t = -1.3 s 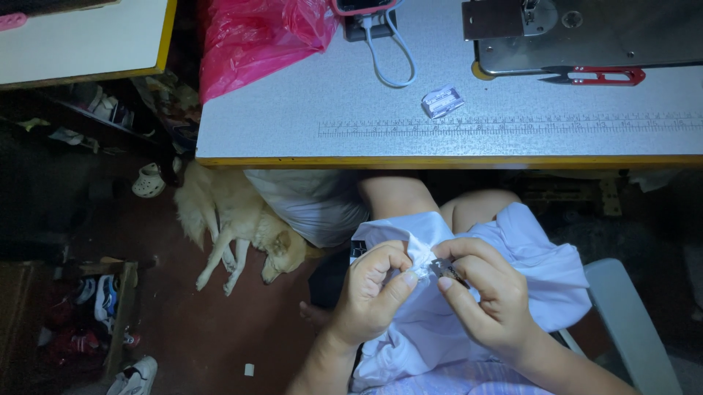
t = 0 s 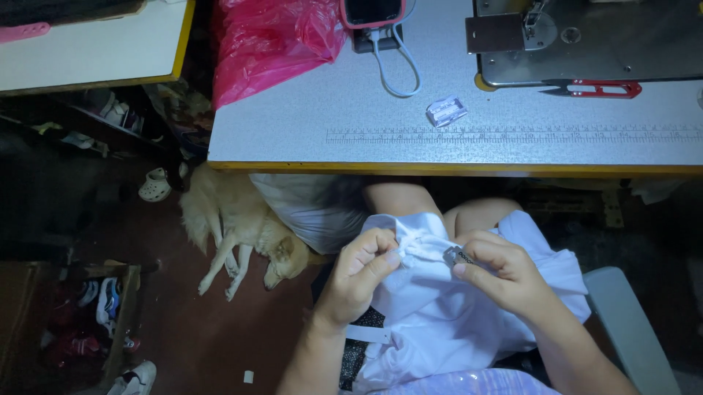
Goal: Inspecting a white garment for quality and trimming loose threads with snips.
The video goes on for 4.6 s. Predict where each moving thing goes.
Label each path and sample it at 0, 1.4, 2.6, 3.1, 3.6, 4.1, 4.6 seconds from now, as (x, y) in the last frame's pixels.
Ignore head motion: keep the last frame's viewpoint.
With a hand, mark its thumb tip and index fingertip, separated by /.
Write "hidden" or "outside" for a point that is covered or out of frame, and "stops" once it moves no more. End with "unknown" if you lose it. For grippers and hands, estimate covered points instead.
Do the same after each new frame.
white garment: (456, 302) (452, 296) (451, 299) (450, 299) (449, 296) (445, 303) (438, 308)
razor blade: (457, 258) (432, 236) (430, 254) (429, 252) (440, 232) (421, 255) (425, 266)
left hand: (395, 255)/(391, 266) (396, 234)/(396, 241) (413, 261)/(398, 264) (407, 258)/(416, 273) (410, 267)/(387, 258) (394, 256)/(390, 258) (403, 271)/(397, 271)
right hand: (456, 267)/(468, 276) (428, 241)/(442, 258) (430, 259)/(443, 276) (433, 258)/(438, 263) (434, 238)/(443, 252) (421, 262)/(425, 276) (430, 272)/(443, 285)

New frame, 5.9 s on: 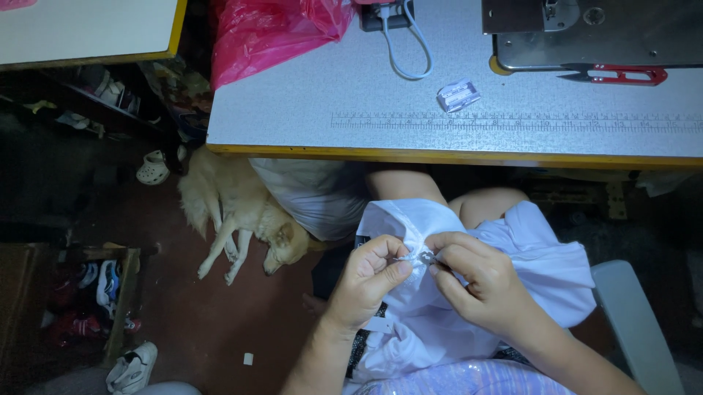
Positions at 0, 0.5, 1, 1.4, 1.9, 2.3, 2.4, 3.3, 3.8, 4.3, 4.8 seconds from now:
white garment: (445, 304) (457, 296) (456, 288) (457, 286) (454, 289) stops
razor blade: (429, 258) (437, 228) (460, 217) (442, 219) (432, 218) (424, 221) (424, 220) (421, 225) stops
left hand: (411, 264)/(406, 266) (415, 248)/(416, 215) (376, 237)/(390, 181) (416, 224)/(399, 235) (402, 223)/(401, 229) (401, 225)/(402, 229) (402, 225)/(403, 232) (404, 230)/(398, 243) stops
right hand: (437, 266)/(445, 278) (436, 235)/(447, 247) (464, 222)/(474, 238) (433, 221)/(448, 241) (427, 219)/(441, 237) (424, 227)/(436, 239) (423, 228)/(437, 240) (419, 232)/(432, 245) stops

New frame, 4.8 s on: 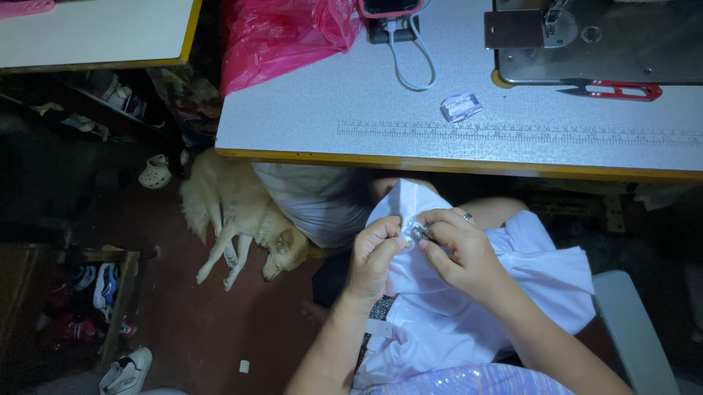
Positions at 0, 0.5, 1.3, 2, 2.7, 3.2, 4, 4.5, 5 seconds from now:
white garment: (453, 298) (461, 290) (469, 298) (464, 278) (467, 277) (468, 277) (473, 274) (450, 300) (464, 277)
razor blade: (421, 233) (515, 156) (507, 137) stops
red thread snips: (613, 90) (613, 90) (614, 93) (466, 318) (463, 315) (462, 314) (463, 308) (482, 254) (461, 323)
left hand: (405, 241)/(400, 248) (406, 245)/(405, 234) (400, 262)/(422, 225) (416, 287)/(419, 237) (424, 292)/(421, 247) (425, 290)/(421, 249) (428, 292)/(424, 254) (413, 276)/(413, 231) (419, 286)/(427, 253)
right hand: (418, 239)/(434, 252) (510, 164)/(513, 164) (633, 98)/(622, 100) (472, 286)/(436, 316) (465, 287)/(435, 313) (465, 285)/(436, 312) (457, 280)/(449, 308) (487, 229)/(459, 217) (462, 300)/(432, 314)

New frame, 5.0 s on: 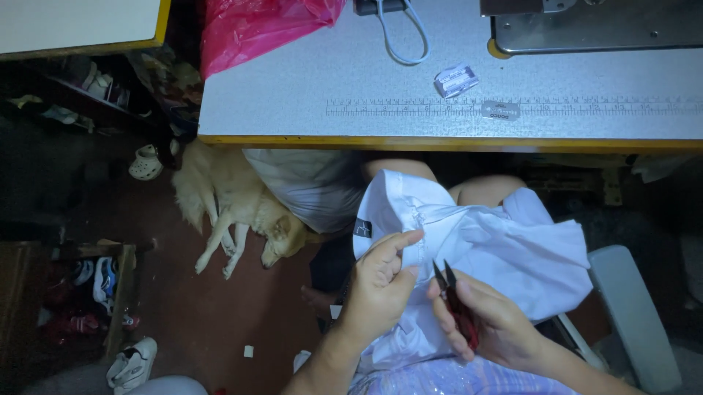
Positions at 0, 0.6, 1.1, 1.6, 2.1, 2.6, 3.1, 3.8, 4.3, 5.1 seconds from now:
left hand: (414, 269)/(421, 235) (415, 271)/(422, 234) (411, 265)/(422, 239) (420, 275)/(422, 242) (420, 273)/(422, 244) (422, 275)/(424, 244) (421, 274)/(427, 246) (415, 270)/(422, 248) (422, 275)/(426, 250) (422, 279)/(426, 256)

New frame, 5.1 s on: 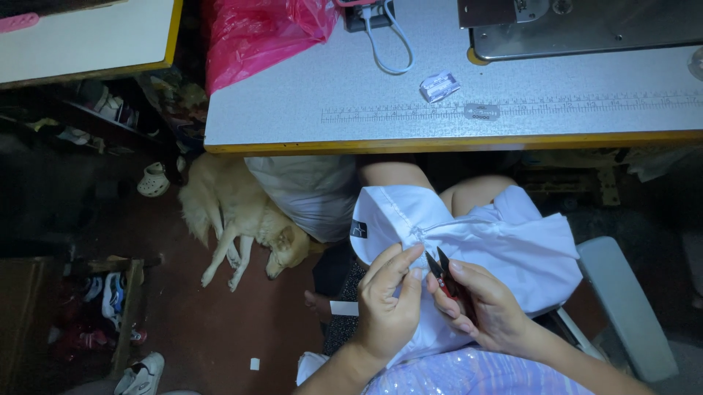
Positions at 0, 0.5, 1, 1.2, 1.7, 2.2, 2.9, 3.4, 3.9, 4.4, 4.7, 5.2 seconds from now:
white garment: (459, 255) (458, 281) (456, 272) (454, 270) (443, 269) (440, 277) (442, 279) (441, 285) (441, 284) (443, 282) (442, 285) (443, 279)
razor blade: (481, 111) (481, 111) (482, 112) (481, 125) (477, 192) (438, 215) (424, 215) (405, 220) (411, 220) (418, 214) (413, 213) (407, 193)
red thread snips: (450, 284) (534, 148) (574, 84) stops
left hand: (415, 271)/(418, 249) (380, 284)/(394, 216) (382, 278)/(388, 206) (365, 266)/(358, 217) (399, 236)/(382, 232) (392, 225)/(375, 240) (379, 223)/(381, 229) (382, 223)/(382, 233) (379, 226)/(377, 238) (383, 221)/(382, 225) (378, 225)/(375, 240) (380, 225)/(371, 242)
right hand: (450, 261)/(428, 289) (538, 159)/(536, 139) (486, 136)/(495, 102) (489, 139)/(490, 125) (474, 183)/(476, 184) (430, 217)/(431, 213) (419, 224)/(419, 213) (404, 224)/(412, 226) (410, 226)/(420, 231) (412, 219)/(419, 231) (413, 218)/(412, 222) (405, 202)/(408, 201)

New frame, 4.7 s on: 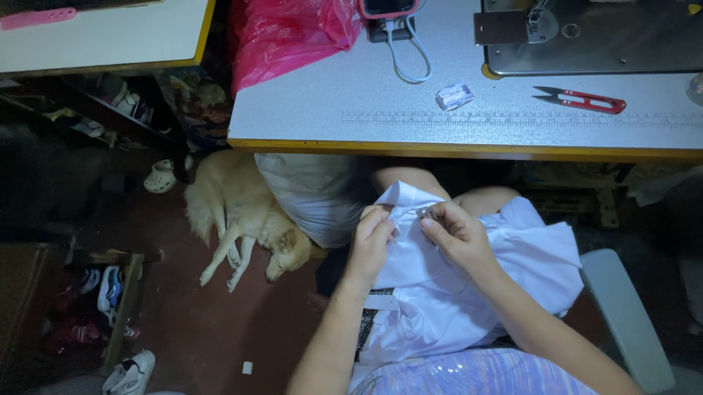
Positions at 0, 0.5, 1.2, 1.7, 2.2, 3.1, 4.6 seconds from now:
white garment: (450, 285) (451, 280) (444, 291) (443, 295) (444, 296) (442, 297) (438, 297)
razor blade: (425, 214) (419, 195) (410, 222) (406, 223) (404, 225) stops
right hand: (425, 219)/(423, 224) (417, 204)/(420, 203) (409, 226)/(424, 236) (405, 229)/(421, 238) (403, 230)/(417, 239) (403, 233)/(416, 240) (401, 234)/(417, 246)

